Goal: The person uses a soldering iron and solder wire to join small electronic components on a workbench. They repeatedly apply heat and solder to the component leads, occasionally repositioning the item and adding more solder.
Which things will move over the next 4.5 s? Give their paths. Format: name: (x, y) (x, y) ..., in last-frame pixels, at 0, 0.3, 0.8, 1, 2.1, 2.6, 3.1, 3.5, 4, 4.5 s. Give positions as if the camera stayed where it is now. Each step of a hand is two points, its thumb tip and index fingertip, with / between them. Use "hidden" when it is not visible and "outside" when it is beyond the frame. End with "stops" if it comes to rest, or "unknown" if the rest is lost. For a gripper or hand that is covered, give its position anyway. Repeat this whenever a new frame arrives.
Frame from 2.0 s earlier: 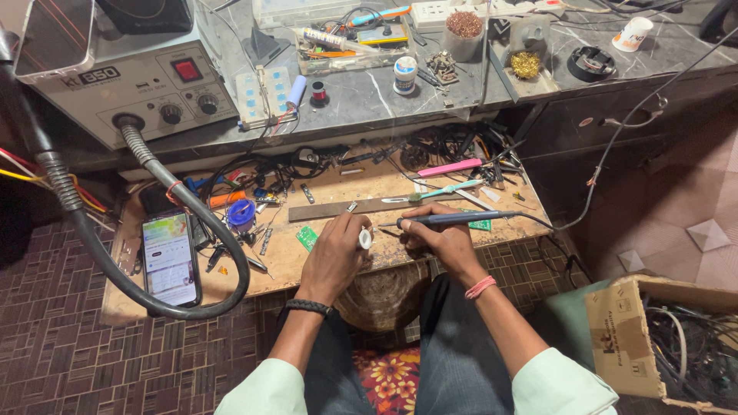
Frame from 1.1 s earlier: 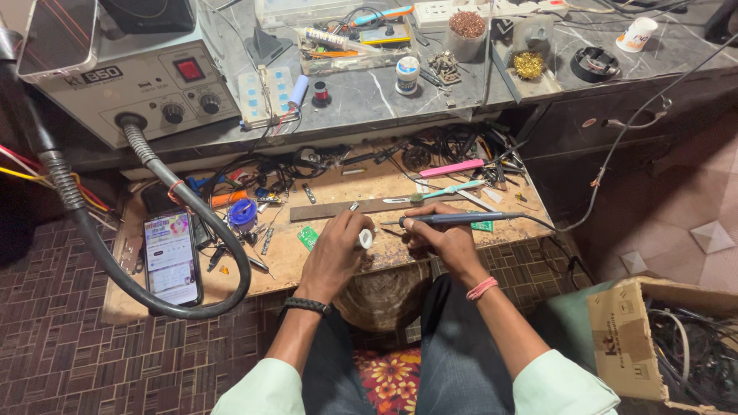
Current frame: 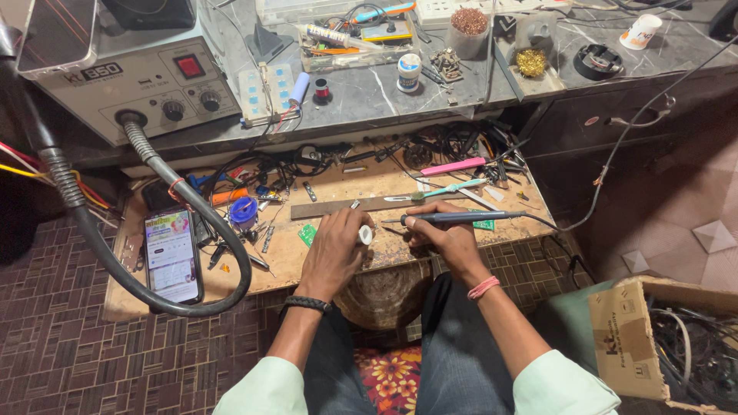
white solder wire spool: (366, 234) (367, 235) (365, 234) (356, 228) (344, 219) (353, 226) (355, 233) stops
left hand: (364, 245)/(364, 223) (366, 250)/(364, 225) (364, 246)/(364, 225) (365, 232)/(357, 215) (363, 218)/(355, 213) (373, 229)/(363, 217) (380, 237)/(361, 233) (372, 239)/(363, 232) (367, 241)/(368, 231) (366, 244)/(368, 232)

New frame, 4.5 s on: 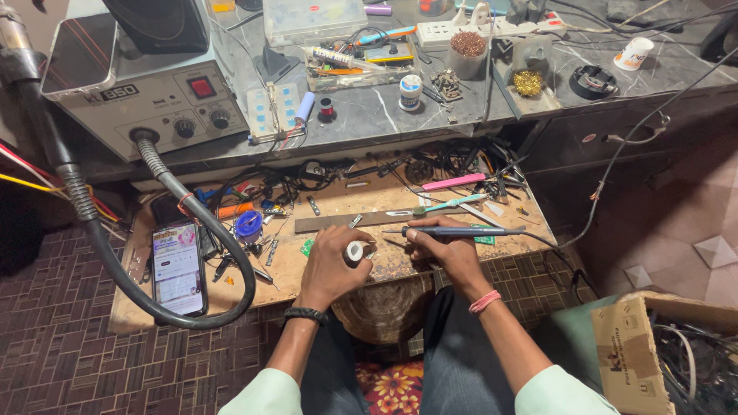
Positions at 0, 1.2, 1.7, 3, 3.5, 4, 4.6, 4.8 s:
left hand: (365, 259)/(367, 248) (369, 248)/(365, 242) (369, 247)/(368, 241) (365, 244)/(357, 239) (371, 243)/(364, 242) stops

